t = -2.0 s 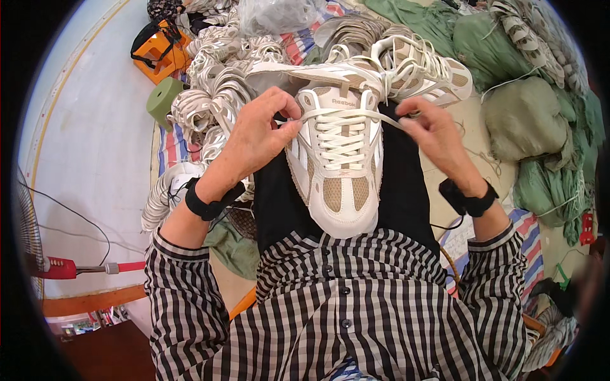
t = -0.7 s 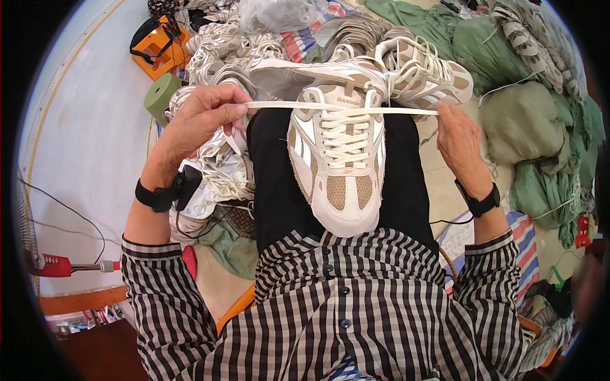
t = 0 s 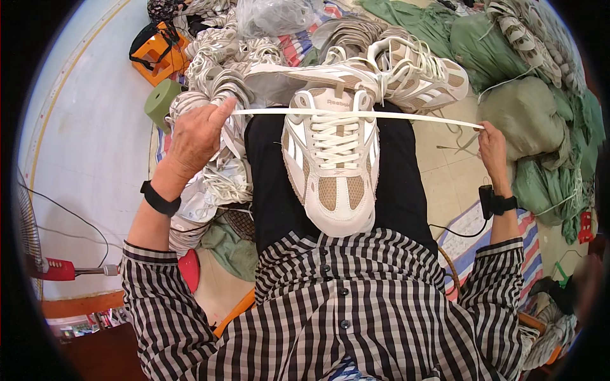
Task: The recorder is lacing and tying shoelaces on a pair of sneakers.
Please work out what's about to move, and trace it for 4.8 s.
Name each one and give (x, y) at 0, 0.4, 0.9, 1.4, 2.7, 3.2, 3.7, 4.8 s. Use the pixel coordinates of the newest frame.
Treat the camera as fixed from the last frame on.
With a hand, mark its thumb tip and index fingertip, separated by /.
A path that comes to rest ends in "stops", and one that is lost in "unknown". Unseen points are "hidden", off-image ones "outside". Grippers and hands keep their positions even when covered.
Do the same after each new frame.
left hand: (218, 121)/(235, 98) (213, 121)/(226, 102) (198, 128)/(198, 113) (177, 160)/(177, 164) (275, 102)/(279, 99) (303, 112)/(302, 108) (305, 110)/(305, 105) (300, 114)/(313, 98)
right hand: (483, 130)/(478, 129) (485, 127)/(480, 126) (496, 142)/(491, 137) (442, 129)/(436, 122) (367, 107)/(370, 109) (368, 108)/(371, 113) (367, 109)/(371, 113) (373, 122)/(361, 104)

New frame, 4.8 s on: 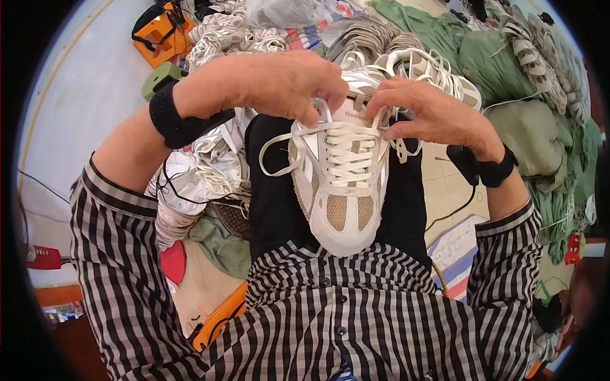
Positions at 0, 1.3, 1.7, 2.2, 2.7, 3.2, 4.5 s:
white and beige sneaker upper: (343, 176) (349, 190) (347, 180) stops
flat white shoelace: (350, 139) (371, 158) (401, 269) (355, 141) (352, 129) (356, 131) (348, 136)
left hand: (314, 120)/(329, 105) (356, 140)/(365, 132) (410, 351)/(433, 338) unknown
right hand: (388, 137)/(378, 117) (357, 96)/(359, 96) (205, 147)/(224, 156) (400, 159)/(396, 140) (418, 119)/(418, 113) (429, 115)/(422, 115) (373, 124)/(373, 115)

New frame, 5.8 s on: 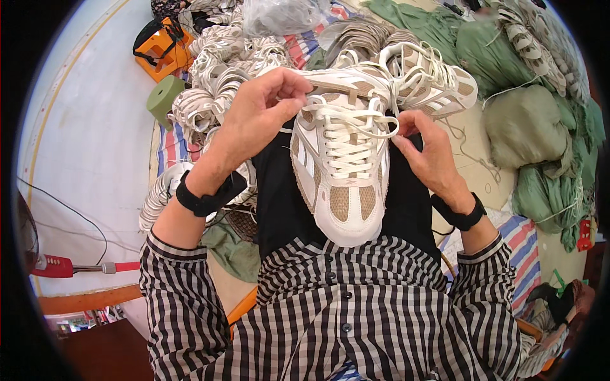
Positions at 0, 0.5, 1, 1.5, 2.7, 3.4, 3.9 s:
flat white shoelace: (349, 128) (349, 127) (347, 130) (351, 134) (360, 151) (350, 141) (348, 136)
left hand: (301, 104)/(307, 95) (318, 120)/(309, 120) (314, 121)/(305, 122) (324, 141)/(333, 120) (343, 144)/(346, 137) (324, 134)/(323, 129) (313, 127)/(322, 113)
right hand: (397, 135)/(403, 126) (379, 133)/(383, 128) (373, 131)/(369, 124) (374, 141)/(375, 136) (376, 152)/(373, 144) (376, 151)/(374, 141) (389, 135)/(381, 125)

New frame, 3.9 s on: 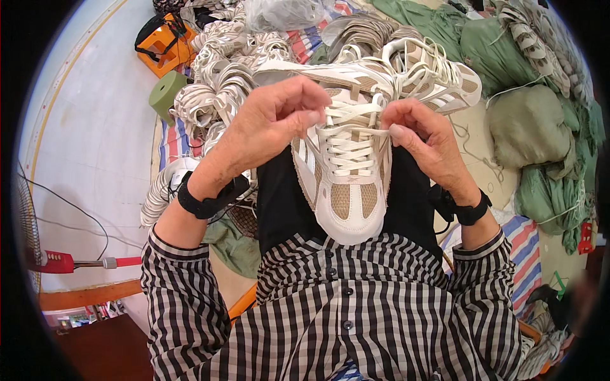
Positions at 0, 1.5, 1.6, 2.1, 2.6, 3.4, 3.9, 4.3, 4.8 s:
white and beige sneaker upper: (346, 168) (346, 168) (346, 168) (346, 168) (346, 168) (346, 168) (346, 168) (339, 163) (340, 135)
flat white shoelace: (351, 130) (354, 133) (355, 133) (350, 130) (352, 130) (349, 125) (349, 125) (346, 125) (346, 101)
laced white and beige sneaker upper: (332, 74) (332, 74) (332, 74) (332, 74) (332, 74) (332, 74) (325, 61) (340, 61) (337, 55)
left hand: (315, 121)/(325, 107) (328, 113)/(334, 103) (329, 113)/(332, 104) (330, 122)/(323, 123) (331, 107)/(329, 109) (268, 113)/(269, 93) (280, 51)/(283, 45) (297, 47)/(301, 39) (306, 55)/(309, 42)
right hand: (393, 130)/(384, 119) (381, 118)/(380, 112) (381, 123)/(381, 117) (380, 121)/(386, 120) (383, 115)/(381, 119) (399, 158)/(396, 135) (399, 164)/(394, 136) (390, 189)/(382, 151) (396, 154)/(379, 120)

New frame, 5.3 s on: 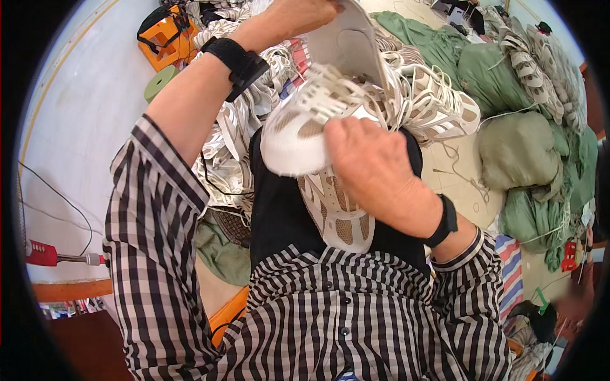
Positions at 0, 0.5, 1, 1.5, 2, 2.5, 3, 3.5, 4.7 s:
white and beige sneaker upper: (315, 119) (283, 98) (297, 69) (333, 95) (309, 97) stops
flat white shoelace: (329, 93) (301, 67) hidden hidden hidden hidden hidden hidden hidden
laced white and beige sneaker upper: (353, 43) (345, 40) (287, 58) (338, 86) (328, 82) stops
unlaced white and beige sneaker upper: (338, 210) (338, 210) (338, 210) (343, 182) (356, 178) (373, 168) (374, 170) (344, 172) (344, 172)
long flat white shoelace: hidden hidden hidden hidden hidden (219, 185) (215, 174) (248, 217) (290, 198)
left hand: (334, 2)/(336, 1) outside (293, 73)/(304, 47) (279, 91)/(289, 73) (234, 197)/(236, 194) (224, 188)/(226, 197) (228, 171)/(231, 175) (357, 271)/(362, 264) (43, 199)/(42, 185)
right hand: (345, 148)/(347, 135) (331, 88)/(334, 83) (303, 73)/(303, 67) (378, 131)/(371, 126) (390, 127)/(378, 124) (397, 117)/(386, 120) (397, 122)/(387, 121) (364, 269)/(347, 213) (493, 195)/(492, 194)

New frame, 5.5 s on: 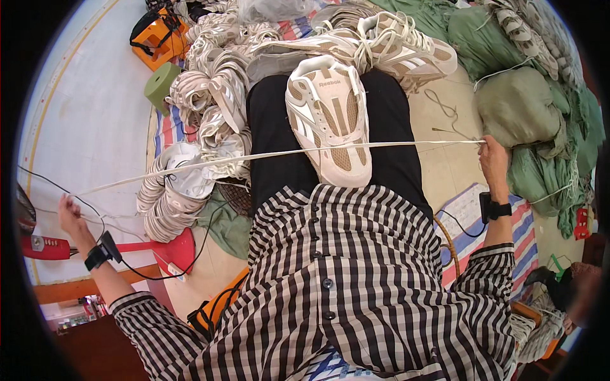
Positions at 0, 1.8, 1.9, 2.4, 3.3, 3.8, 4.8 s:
long flat white shoelace: (281, 152) (335, 159) (336, 159) (335, 159) (331, 160) (342, 162) (352, 151)
left hand: (67, 196)/(67, 191) (324, 114)/(297, 74) (324, 115)/(298, 74) (324, 115)/(298, 73) (325, 113)/(298, 71) (310, 116)/(298, 88) (333, 142)/(326, 136)
right hand: (483, 141)/(481, 139) (355, 134)/(354, 129) (354, 134)/(353, 129) (359, 136)/(355, 132) (358, 139)/(345, 130) (354, 137)/(351, 127) (352, 142)/(349, 137)

